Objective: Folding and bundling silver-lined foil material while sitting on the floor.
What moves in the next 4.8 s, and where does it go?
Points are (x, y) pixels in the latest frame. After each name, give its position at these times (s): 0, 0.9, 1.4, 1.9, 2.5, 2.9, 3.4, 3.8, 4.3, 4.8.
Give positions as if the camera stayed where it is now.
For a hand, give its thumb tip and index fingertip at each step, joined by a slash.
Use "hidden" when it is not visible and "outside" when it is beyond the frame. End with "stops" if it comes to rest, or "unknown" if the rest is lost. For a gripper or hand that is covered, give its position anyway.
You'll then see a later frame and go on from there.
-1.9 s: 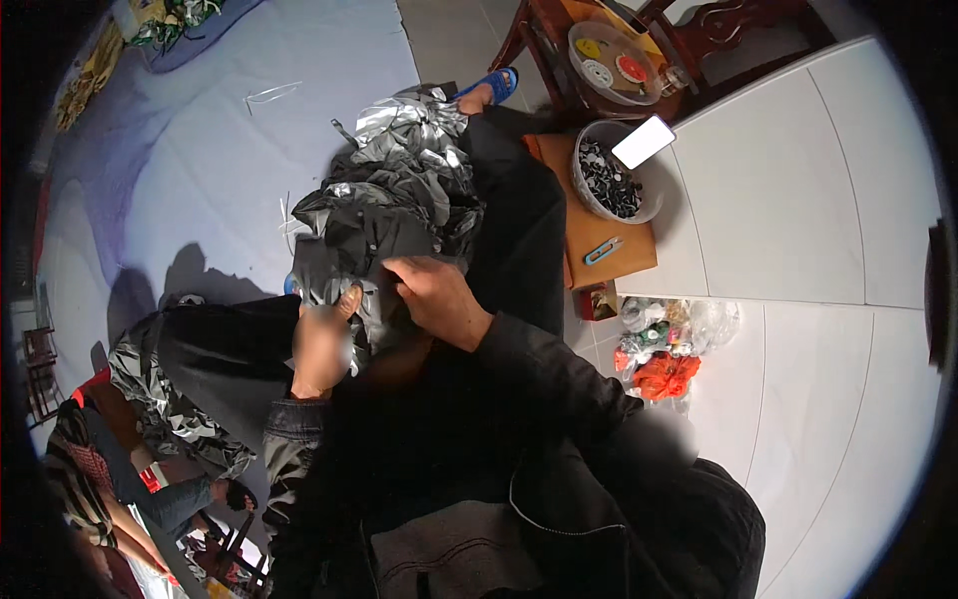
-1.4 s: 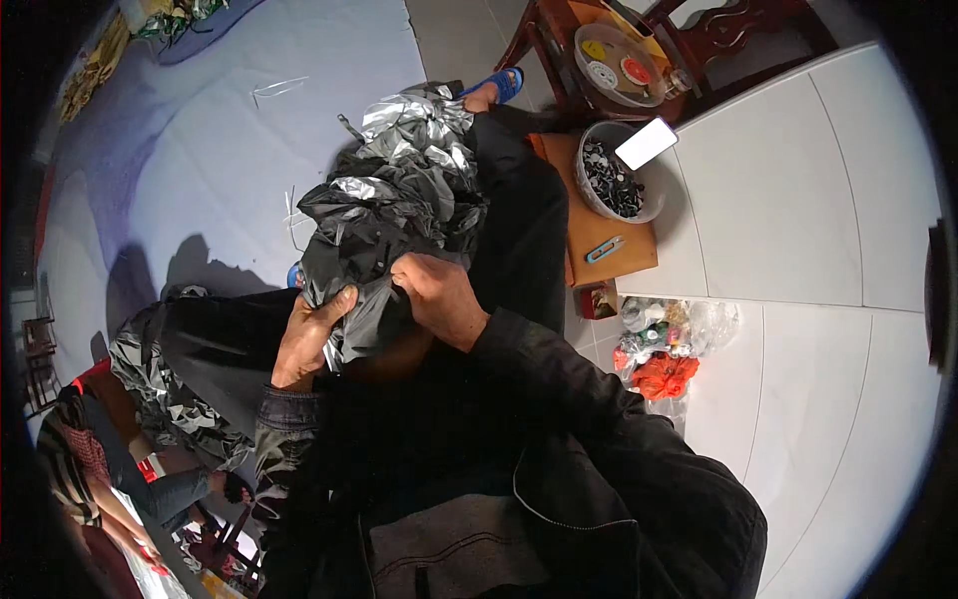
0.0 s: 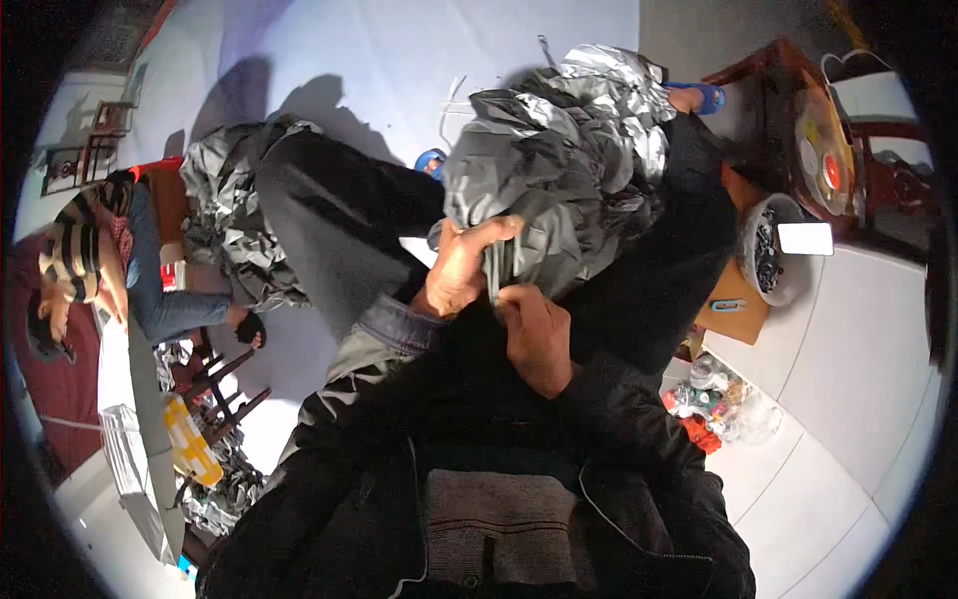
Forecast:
silver-lined black fabric: (557, 165) (570, 173) (567, 172) (573, 170) (553, 174) (548, 175) (569, 180) (572, 167) (562, 168) (557, 168)
left hand: (509, 227)/(512, 199) (465, 214)/(484, 209) (465, 214)/(481, 206) (482, 253)/(483, 218) (496, 243)/(494, 197) (485, 222)/(485, 199) (530, 289)/(535, 269) (511, 263)/(516, 249) (507, 238)/(505, 220) (538, 257)/(535, 232)
right hand: (498, 307)/(498, 297) (523, 270)/(527, 258) (497, 291)/(506, 271) (553, 227)/(570, 220) (648, 206)/(636, 212) (635, 205)/(626, 209) (611, 200)/(611, 201) (604, 200)/(604, 201) (560, 227)/(561, 229) (573, 216)/(585, 230)

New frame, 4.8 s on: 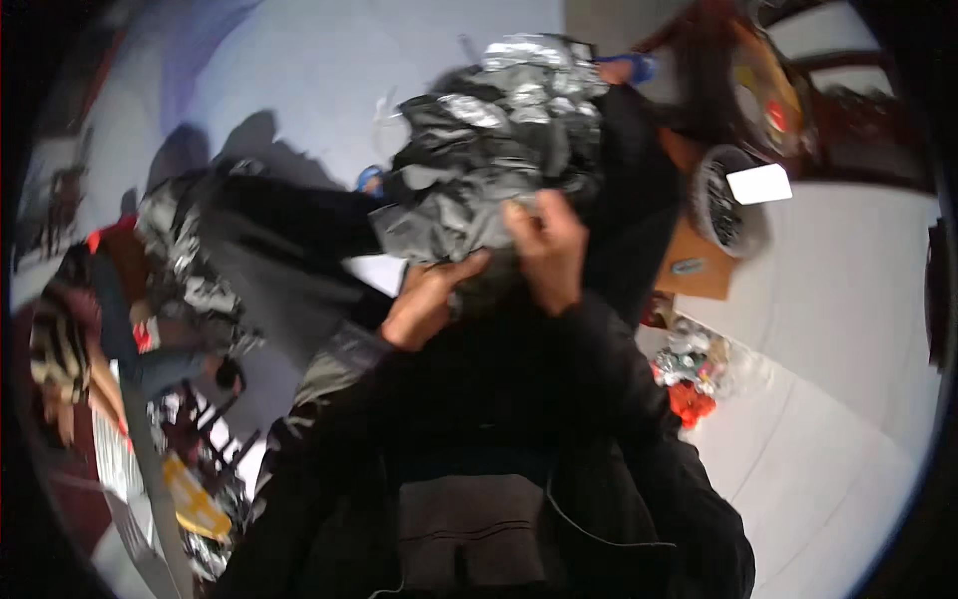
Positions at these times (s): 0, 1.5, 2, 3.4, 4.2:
silver-lined black fabric: (491, 162) (481, 167) (477, 176) (477, 174) (511, 161)
left hand: (485, 253)/(481, 229) (478, 253)/(486, 237) (466, 237)/(454, 210) (444, 232)/(452, 217) (453, 241)/(453, 215)
right hand: (513, 206)/(528, 219) (523, 210)/(520, 219) (523, 207)/(524, 220) (483, 219)/(493, 232) (696, 241)/(694, 249)

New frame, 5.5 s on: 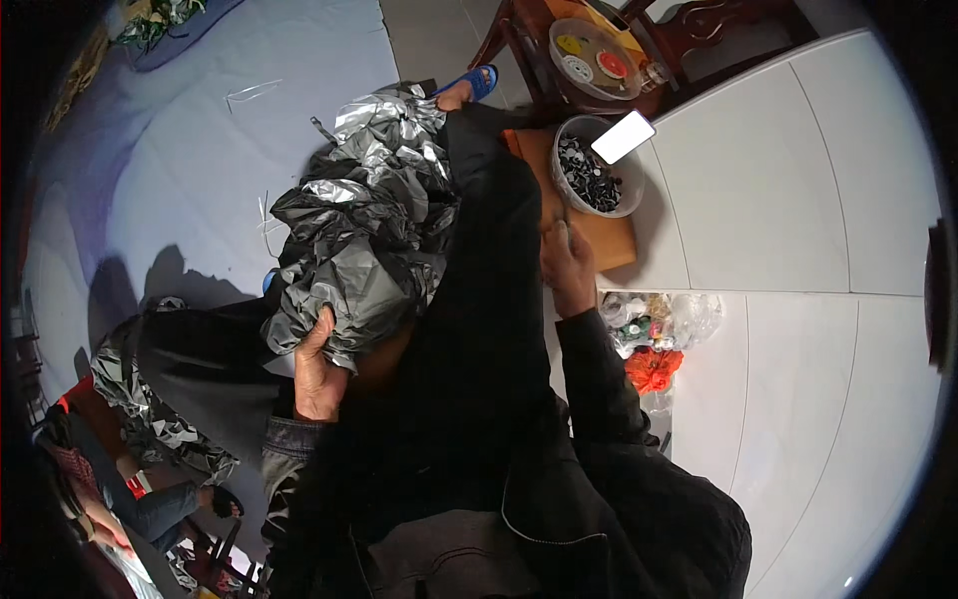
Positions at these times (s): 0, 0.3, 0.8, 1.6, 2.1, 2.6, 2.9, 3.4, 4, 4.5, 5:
silver-lined black fabric: (364, 225) (351, 236) (326, 251) (347, 239) (359, 226) stops
blue thread snips: (566, 222) (419, 251) (363, 320) hidden hidden hidden hidden hidden hidden (386, 335) hidden
left hand: (323, 316)/(325, 294) (338, 306)/(341, 284) (329, 302)/(342, 289) (354, 314)/(346, 301) (355, 323)/(333, 304) (350, 318)/(328, 304) (345, 318)/(324, 309) (367, 321)/(348, 302) (357, 328)/(330, 307) (357, 339)/(337, 323) (358, 343)/(344, 327)
right hand: (568, 225)/(557, 225) (450, 255)/(431, 271) (389, 325)/(393, 314) (387, 326)/(405, 327) (380, 331)/(384, 327) (366, 311)/(380, 313) (361, 310)/(373, 325) (380, 306)/(380, 330) (375, 324)/(376, 328) (388, 331)/(389, 342) (387, 344)/(389, 337)

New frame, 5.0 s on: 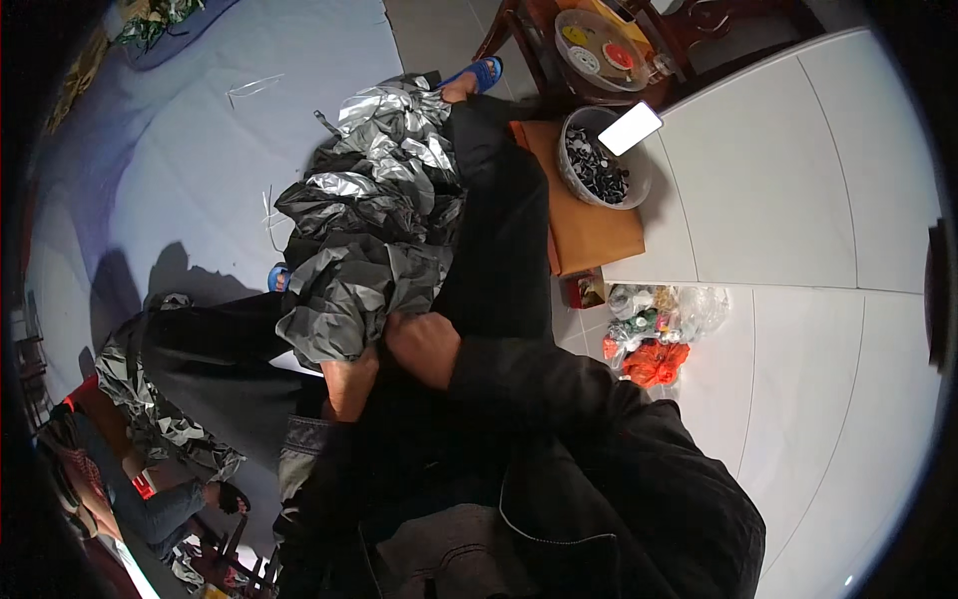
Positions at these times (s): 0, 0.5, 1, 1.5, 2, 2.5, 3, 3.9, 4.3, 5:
blue thread snips: hidden hidden hidden hidden (609, 254) (593, 238) stops
left hand: (367, 337)/(352, 322) (357, 332)/(348, 317) (366, 321)/(344, 307) (362, 319)/(345, 297) (353, 309)/(331, 285) (358, 311)/(347, 289) (358, 317)/(348, 299) (361, 320)/(347, 298) stops
right hand: (396, 339)/(398, 331) (393, 334)/(393, 328) (392, 328)/(392, 320) (394, 331)/(401, 334) (598, 250)/(596, 258) (609, 250)/(612, 252) (609, 177)/(611, 180) (611, 182)/(609, 182) (613, 176)/(611, 173) (598, 177)/(594, 171)

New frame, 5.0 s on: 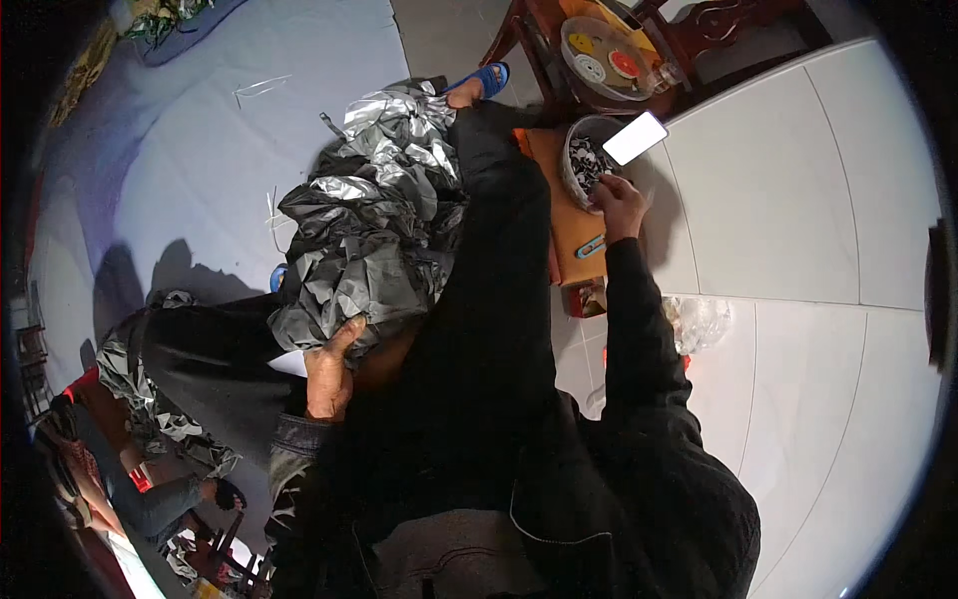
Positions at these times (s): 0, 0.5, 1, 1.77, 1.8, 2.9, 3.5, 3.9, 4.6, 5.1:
silver-lined black fabric: (370, 225) (344, 239) (332, 248) (339, 248) (340, 247) (373, 221) stops
left hand: (357, 325)/(339, 298) (371, 318)/(368, 301) (377, 322)/(383, 312) (383, 320)/(385, 310) (383, 320)/(385, 311) (384, 329)/(371, 304) (376, 321)/(367, 303) (378, 320)/(365, 302) (368, 316)/(353, 302) (362, 317)/(348, 298)
right hand: (601, 185)/(598, 179) (408, 300)/(406, 295) (393, 315)/(394, 307) (402, 311)/(404, 305) (402, 312)/(404, 305) (389, 321)/(401, 307) (375, 319)/(391, 311) (378, 308)/(395, 299) (379, 291)/(388, 282) (367, 314)/(395, 309)

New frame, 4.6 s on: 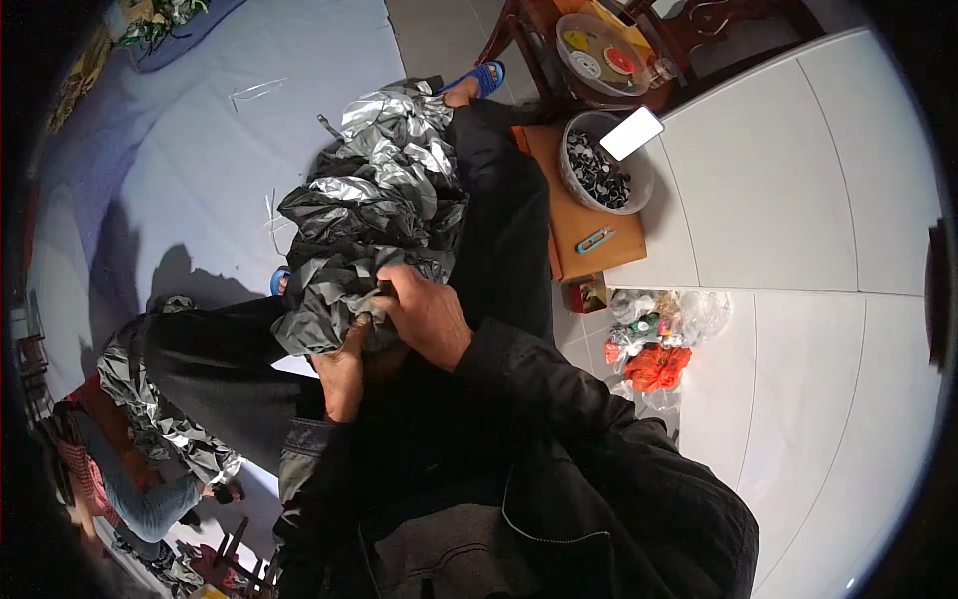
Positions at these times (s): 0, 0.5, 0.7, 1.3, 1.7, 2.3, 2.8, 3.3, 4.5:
left hand: (366, 320)/(351, 307) (360, 322)/(345, 303) (367, 320)/(351, 300) (363, 324)/(347, 306) (358, 328)/(340, 306) (340, 300)/(325, 273) (376, 351)/(380, 334) (339, 336)/(353, 306) (357, 332)/(350, 311)
right hand: (376, 295)/(385, 286) (365, 319)/(393, 313) (371, 314)/(393, 317) (366, 316)/(382, 316) (360, 325)/(376, 322) (357, 324)/(374, 318) (313, 333)/(316, 326) (368, 328)/(361, 318) (371, 321)/(370, 306)

